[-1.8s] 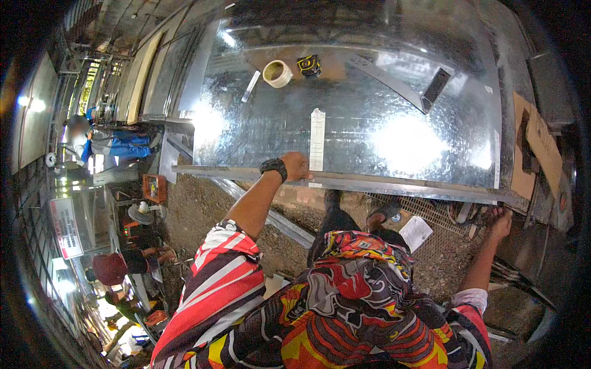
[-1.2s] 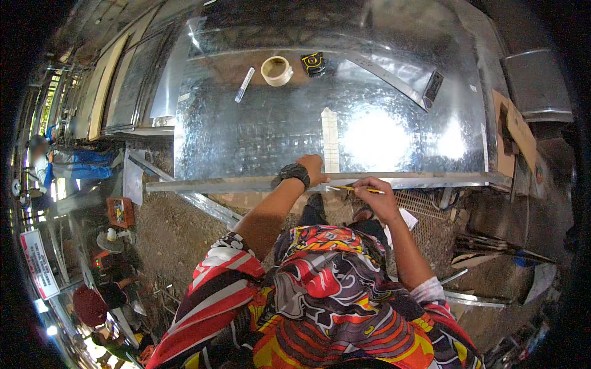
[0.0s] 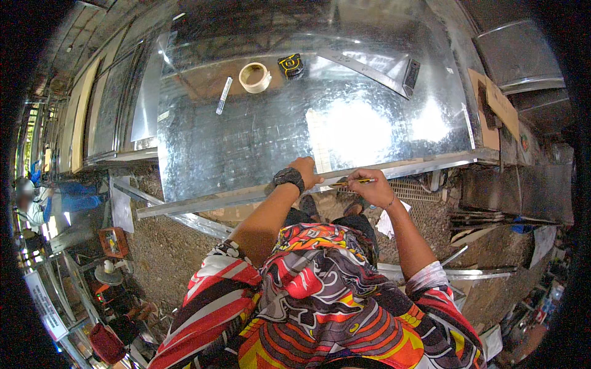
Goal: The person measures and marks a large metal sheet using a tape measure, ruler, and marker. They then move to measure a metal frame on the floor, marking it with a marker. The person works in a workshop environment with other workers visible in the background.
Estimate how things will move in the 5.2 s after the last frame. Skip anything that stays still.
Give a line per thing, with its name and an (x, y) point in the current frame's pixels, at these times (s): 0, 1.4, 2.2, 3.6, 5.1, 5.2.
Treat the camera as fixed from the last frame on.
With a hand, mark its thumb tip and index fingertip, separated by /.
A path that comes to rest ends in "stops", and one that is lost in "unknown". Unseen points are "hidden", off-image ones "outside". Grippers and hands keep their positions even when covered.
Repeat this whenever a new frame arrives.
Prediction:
long metal straightedge: (325, 177) (344, 180) (341, 184) stops
yellow pencil: (356, 182) (394, 160) (409, 222) (426, 130) (412, 132) (411, 130)
left hand: (320, 180)/(308, 172) (301, 266)/(305, 268) (415, 244)/(427, 223) unknown
right hand: (351, 185)/(350, 182) (385, 168)/(384, 165) (401, 221)/(397, 213) (417, 121)/(414, 113) (408, 129)/(406, 120) (408, 128)/(406, 119)

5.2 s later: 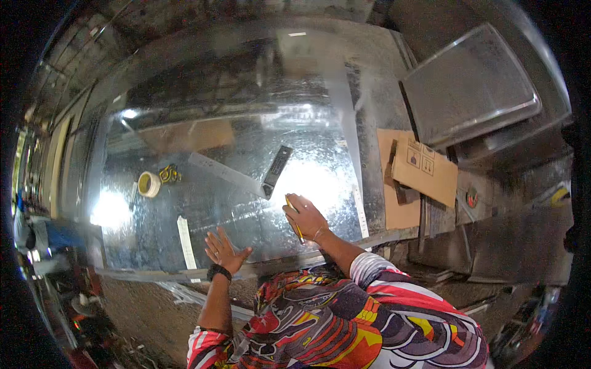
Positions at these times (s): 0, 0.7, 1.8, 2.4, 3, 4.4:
yellow pencil: (295, 219) (295, 217) (296, 217) (299, 219) (310, 221) (254, 269)
right hand: (291, 216)/(289, 208) (289, 214)/(289, 205) (292, 214)/(290, 205) (295, 217)/(291, 209) (304, 206)/(300, 200) (265, 273)/(262, 258)

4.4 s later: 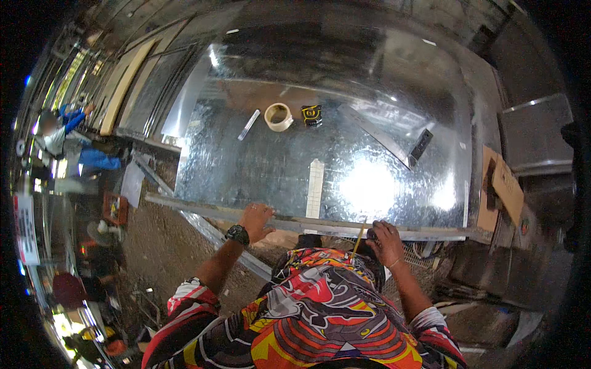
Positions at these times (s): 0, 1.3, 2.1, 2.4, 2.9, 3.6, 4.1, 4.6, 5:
long metal straightedge: (305, 224) (308, 213) (303, 167) (304, 168) (311, 164) (309, 188) (296, 236) (268, 243) (283, 194)
yellow pencil: (360, 236) (356, 215) (400, 215) (425, 243) (385, 230) (396, 247) (382, 244) (374, 227) (381, 236)
left hand: (272, 229)/(271, 210) (256, 217)/(258, 200) (268, 177)/(267, 162) (274, 177)/(275, 160) (270, 171)/(271, 152) (276, 200)/(270, 194) (258, 274)/(249, 265) (250, 277)/(241, 274) (246, 238)/(236, 236)
right hand: (369, 242)/(374, 227) (363, 221)/(364, 210) (403, 221)/(407, 209) (420, 242)/(423, 236) (382, 232)/(384, 227) (391, 249)/(393, 245) (379, 249)/(378, 243) (370, 233)/(368, 225) (379, 239)/(380, 232)

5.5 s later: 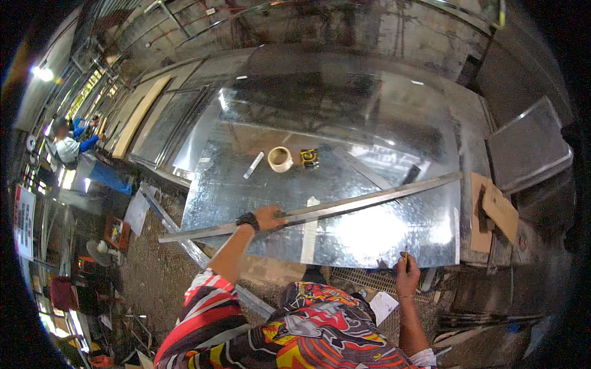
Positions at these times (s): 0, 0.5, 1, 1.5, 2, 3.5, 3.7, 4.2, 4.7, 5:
long metal straightedge: (309, 214) (332, 203) (332, 203) (332, 203) (332, 203) (332, 203) (332, 203) (278, 217) (267, 175) (216, 175)
yellow pencil: (406, 260) (395, 289) (416, 264) (457, 262) (457, 278) hidden (279, 245) (269, 213) (277, 174) (219, 239)
black and yellow tape measure: (309, 158) (308, 173) (417, 217) (470, 244) (460, 205) (296, 255) (232, 268) (213, 317) (191, 268) (197, 245)
left hand: (286, 224)/(279, 214) (309, 185)/(304, 162) (404, 233)/(409, 217) (459, 258)/(461, 246) (452, 214)/(455, 211) (286, 237)/(288, 240) (229, 262)/(234, 266) (207, 314)/(211, 316) (194, 264)/(198, 265) (201, 245)/(208, 247)
right hand: (401, 261)/(402, 256) (393, 290)/(399, 285) (414, 260)/(411, 258) (450, 260)/(448, 262) (450, 275)/(448, 279) (317, 273)/(322, 245) (276, 261)/(272, 240) (277, 226)/(277, 211) (274, 180)/(274, 168) (212, 245)/(218, 232)

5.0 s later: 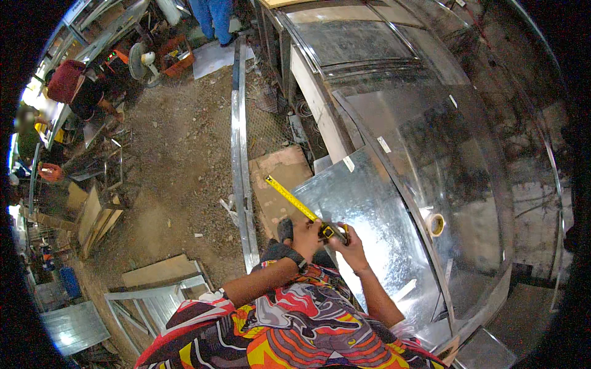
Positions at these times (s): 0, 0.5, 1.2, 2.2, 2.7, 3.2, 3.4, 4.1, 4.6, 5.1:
yellow pencil: (345, 236) (364, 176) (369, 142) (344, 159) (337, 161) (337, 163) (337, 164) (337, 164) (336, 163) (340, 173)
black and yellow tape measure: (331, 232) (358, 186) (363, 151) (362, 153) (359, 154) (360, 154) (360, 155) (361, 155) (361, 154) (344, 161)
left hand: (320, 220)/(320, 221) (292, 198)/(284, 201) (297, 193)/(291, 193) (312, 183)/(305, 186) (311, 183)/(304, 186) (311, 183)/(305, 186) (312, 184)/(305, 187) (312, 184)/(305, 186) (313, 183)/(304, 186) (296, 190)/(291, 182)
right hand: (335, 236)/(346, 224) (353, 197)/(360, 184) (352, 158)/(362, 141) (335, 154)/(332, 162) (320, 173)/(325, 171) (320, 174)/(326, 173) (320, 175)/(325, 174) (319, 175)/(325, 174) (319, 174)/(323, 173) (340, 161)/(345, 152)

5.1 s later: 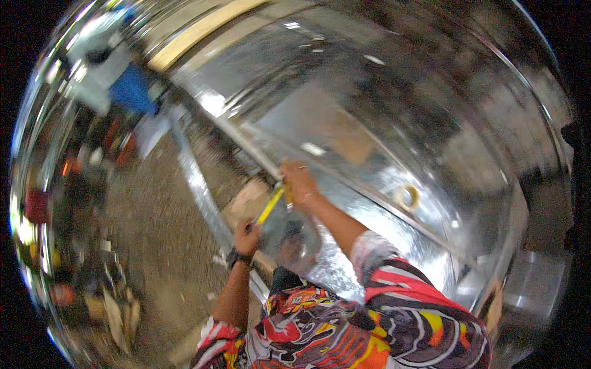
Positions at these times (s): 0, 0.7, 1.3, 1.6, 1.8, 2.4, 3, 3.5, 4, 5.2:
yellow pencil: (288, 194) (372, 277) (370, 296) (390, 293) (408, 272) (290, 269) (279, 240) (279, 234) (279, 234) (282, 230)
black and yellow tape measure: (289, 180) (384, 262) (379, 266) stops
roll of masking tape: (405, 197) (405, 197) (394, 189) (425, 201) (400, 217) (242, 241) (247, 202) (260, 203) (261, 205) hidden
left hand: (258, 224)/(252, 218) (346, 235)/(352, 220) (384, 200)/(388, 190) (414, 202)/(414, 197) (384, 218)/(385, 213) (245, 254)/(249, 243) (256, 215)/(254, 208) (265, 212)/(261, 209) (263, 213)/(263, 212) (264, 211)/(267, 209)
right hand: (284, 182)/(284, 172) (374, 262)/(383, 258) (369, 285)/(380, 281) (394, 273)/(399, 269) (403, 248)/(412, 245) (269, 252)/(278, 252) (278, 226)/(283, 227) (280, 222)/(286, 223) (279, 223)/(286, 224) (279, 217)/(294, 216)

